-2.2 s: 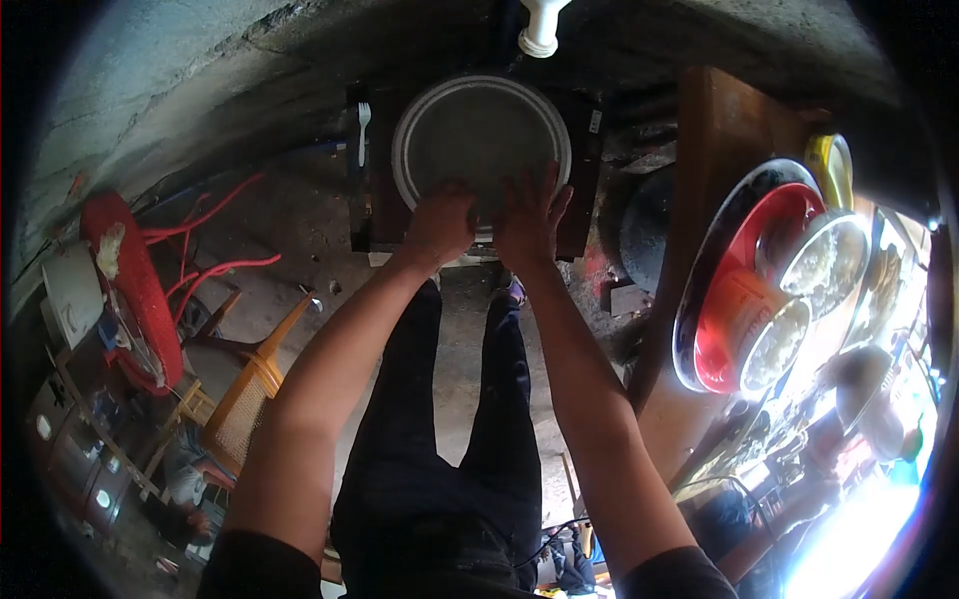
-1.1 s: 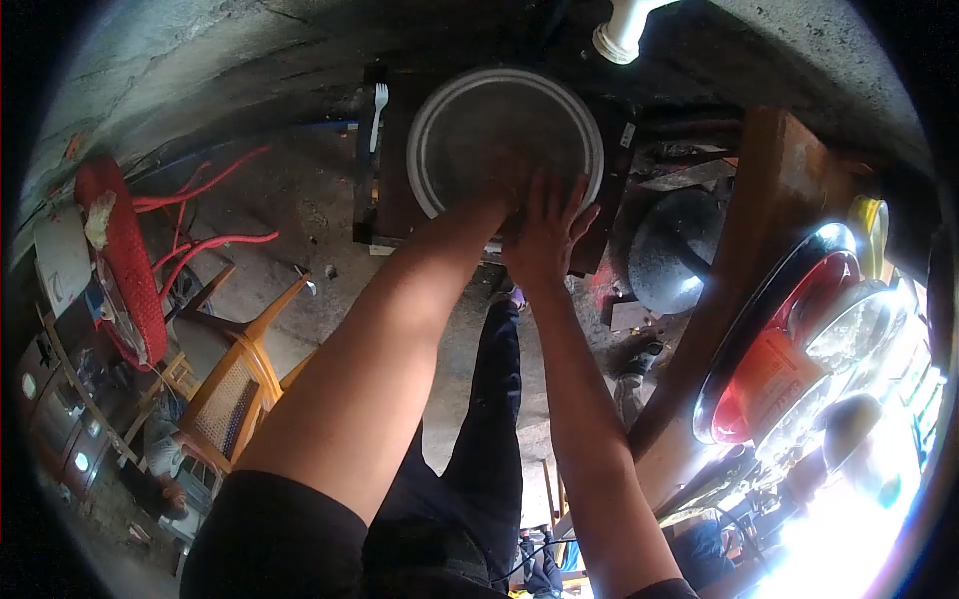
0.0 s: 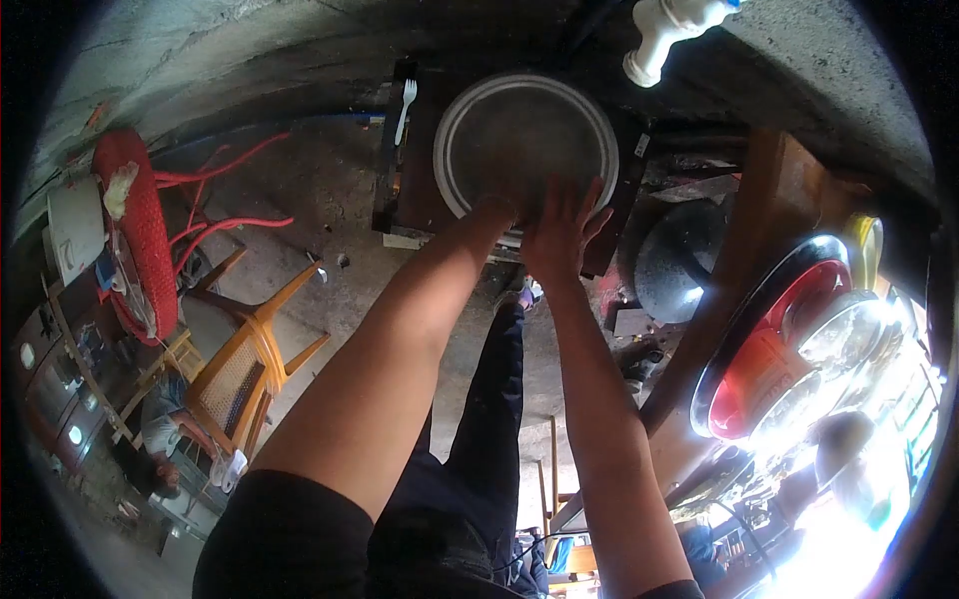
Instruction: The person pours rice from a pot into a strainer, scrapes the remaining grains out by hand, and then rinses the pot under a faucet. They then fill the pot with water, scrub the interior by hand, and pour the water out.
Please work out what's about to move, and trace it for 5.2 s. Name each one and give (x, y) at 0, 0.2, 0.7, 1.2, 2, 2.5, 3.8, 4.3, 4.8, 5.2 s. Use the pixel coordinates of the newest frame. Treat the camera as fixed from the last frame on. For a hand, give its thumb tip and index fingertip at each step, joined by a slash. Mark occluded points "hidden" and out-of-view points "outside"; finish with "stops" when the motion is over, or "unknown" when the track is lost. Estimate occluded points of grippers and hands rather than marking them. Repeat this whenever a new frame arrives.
left hand: (521, 186)/(512, 167) (525, 196)/(514, 187) (525, 195)/(520, 176) (540, 215)/(536, 200) (514, 220)/(512, 188) (523, 213)/(523, 188) (530, 210)/(532, 189) (546, 167)/(537, 140) (470, 164)/(487, 135) (457, 150)/(473, 104)
right hand: (535, 220)/(559, 176) (535, 220)/(559, 175) (534, 220)/(558, 175) (532, 216)/(559, 177) (527, 220)/(556, 181) (531, 223)/(553, 182) (530, 226)/(552, 183) (526, 224)/(552, 179) (526, 223)/(547, 213) (527, 222)/(548, 222)

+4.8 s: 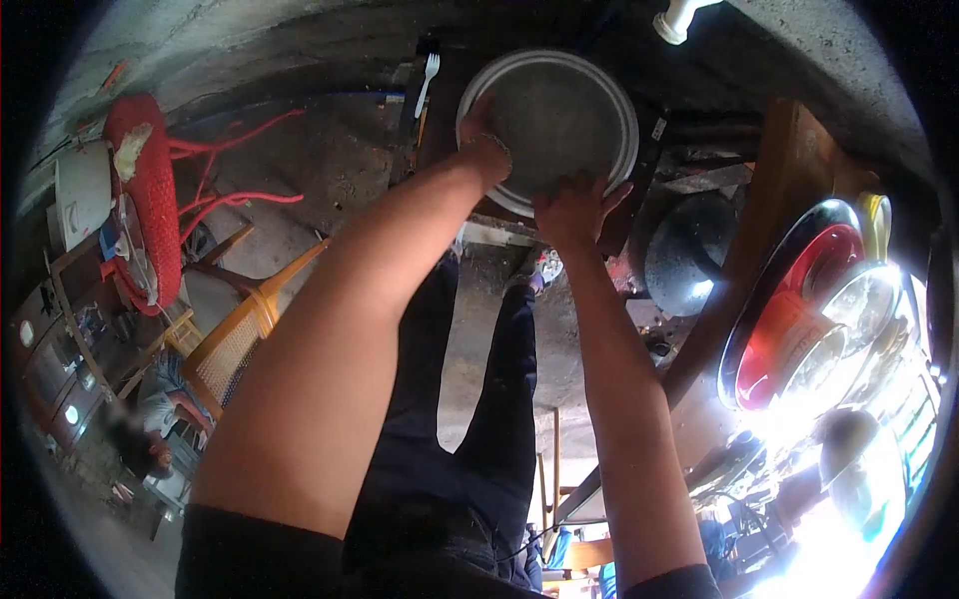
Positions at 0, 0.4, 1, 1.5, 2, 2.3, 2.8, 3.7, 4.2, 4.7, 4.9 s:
left hand: (490, 136)/(507, 110) (480, 118)/(499, 73) (482, 180)/(451, 128) (470, 152)/(450, 127) (474, 160)/(458, 133) (477, 156)/(459, 136) (471, 147)/(450, 125) (475, 152)/(449, 130) (472, 148)/(449, 127) (469, 153)/(447, 130) (470, 157)/(447, 132)
right hand: (545, 193)/(566, 186) (547, 192)/(567, 195) (511, 191)/(519, 192) (559, 55)/(544, 49) (522, 93)/(522, 82) (517, 193)/(515, 177) (593, 93)/(575, 75) (579, 123)/(564, 104) (556, 129)/(540, 109) (583, 171)/(585, 143) (562, 194)/(571, 171)

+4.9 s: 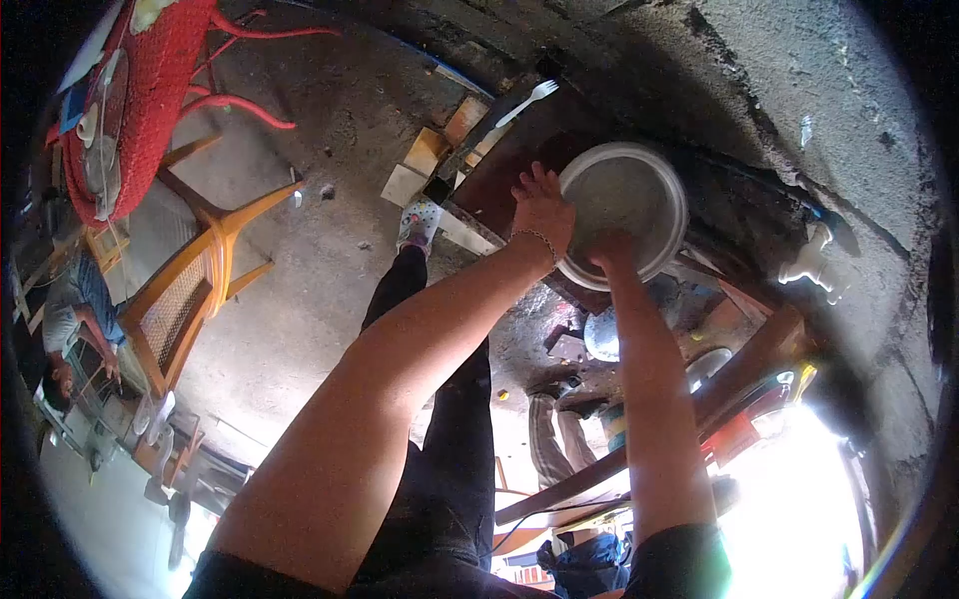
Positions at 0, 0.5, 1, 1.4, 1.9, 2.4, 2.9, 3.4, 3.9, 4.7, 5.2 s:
right hand: (584, 254)/(595, 234) (582, 169)/(592, 159) (618, 237)/(625, 222) (596, 256)/(602, 244) (589, 212)/(615, 194) (576, 210)/(591, 188) (572, 232)/(584, 221) (568, 232)/(570, 226) (601, 210)/(609, 200) (606, 166)/(578, 157) (628, 229)/(634, 202)

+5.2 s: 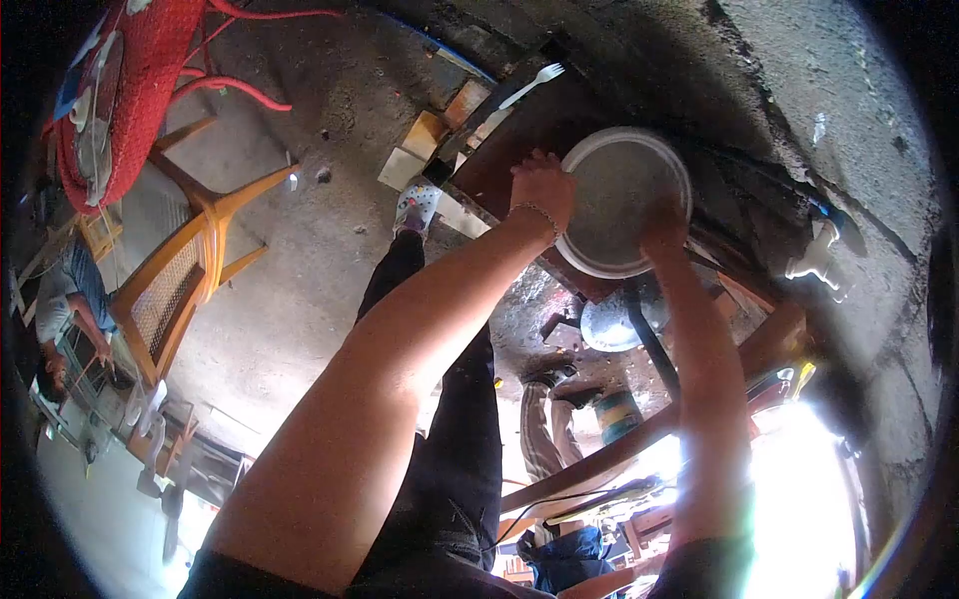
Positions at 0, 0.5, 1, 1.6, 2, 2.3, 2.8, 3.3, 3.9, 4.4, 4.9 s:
left hand: (553, 187)/(544, 157) (552, 190)/(547, 170) (550, 187)/(548, 166) (552, 189)/(548, 174) (556, 212)/(545, 169) (491, 229)/(484, 173) (309, 237)/(291, 208) (284, 200)/(275, 178) (401, 357)/(378, 280) (302, 414)/(271, 361) (292, 414)/(282, 392)

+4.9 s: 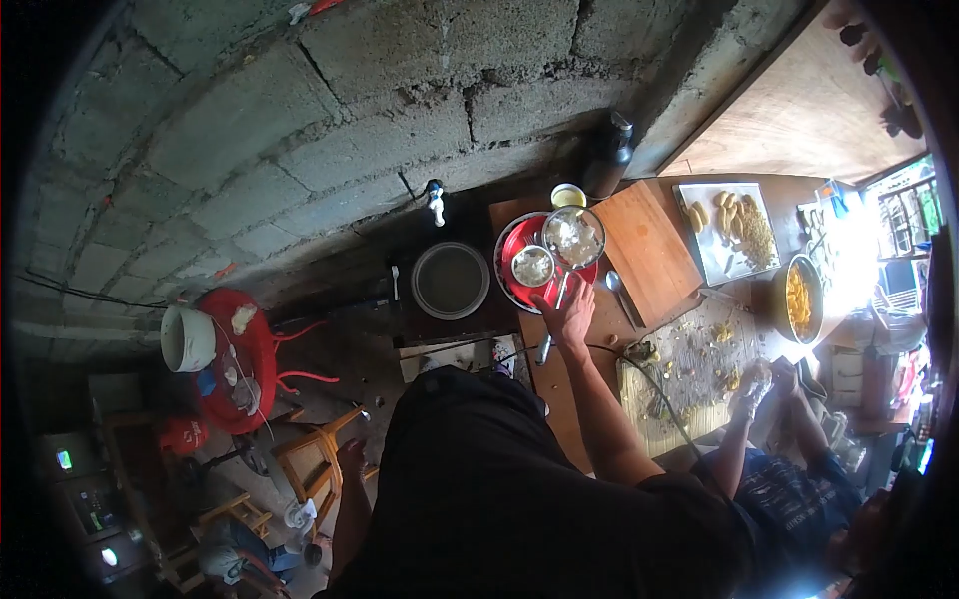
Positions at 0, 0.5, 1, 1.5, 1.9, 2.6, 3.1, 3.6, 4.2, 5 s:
metal spoon: (619, 294) (619, 294) (619, 294) (617, 291) (606, 296) (583, 282) (564, 270) (518, 250) stops
left hand: (363, 439)/(360, 438) (360, 417)/(357, 414) (375, 437)/(374, 432) (377, 444)/(373, 440) (374, 439)/(371, 435) (371, 442)/(368, 436) (383, 447)/(380, 442) (367, 440)/(364, 434) (340, 453)/(340, 453) (322, 441)/(320, 438)
right hand: (538, 296)/(576, 277) (547, 309)/(576, 296) (559, 301)/(581, 297) (616, 304)/(622, 304) (605, 312)/(611, 315) (568, 273)/(574, 267) (567, 289)/(570, 284) (495, 272)/(498, 268) (425, 208)/(445, 203) (455, 257)/(453, 271)

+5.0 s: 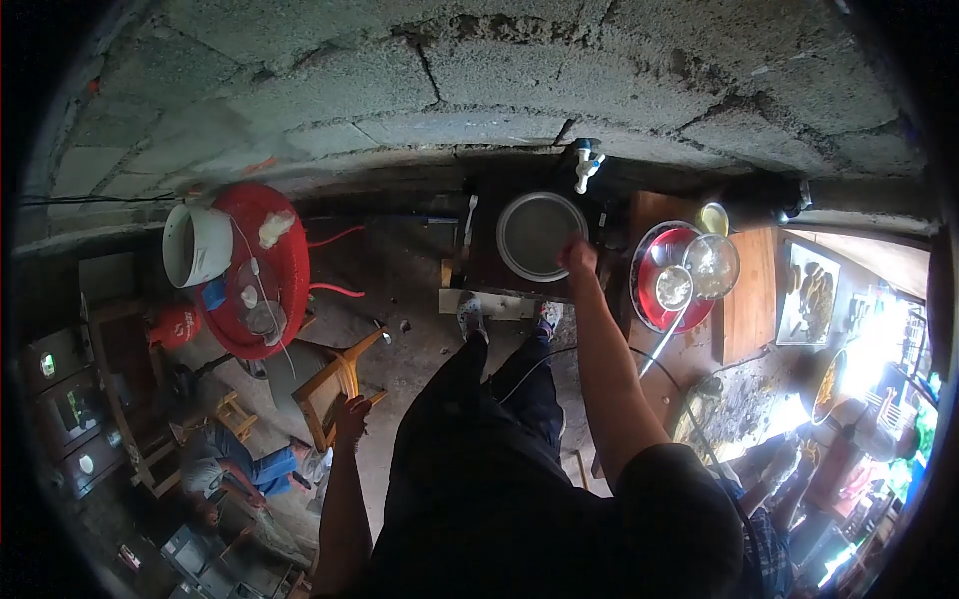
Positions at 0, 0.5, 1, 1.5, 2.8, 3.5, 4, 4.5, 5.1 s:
metal pot: (542, 237) (542, 237) (539, 231) (532, 261) (569, 535) (531, 598) (551, 586) (566, 545) (539, 488)
left hand: (368, 406)/(362, 396) (381, 431)/(373, 426) (394, 458)/(385, 454) (399, 422)/(391, 413) (543, 533)/(565, 526) (541, 594)/(552, 590) (547, 572)/(564, 568) (536, 538)/(551, 530) (480, 498)/(490, 475)
right hand: (575, 227)/(566, 241) (554, 275)/(549, 282) (548, 263)/(549, 255) (547, 298)/(546, 285) (556, 570)/(561, 565) outside outside/(531, 595) (558, 572)/(569, 554) (572, 526)/(577, 514)

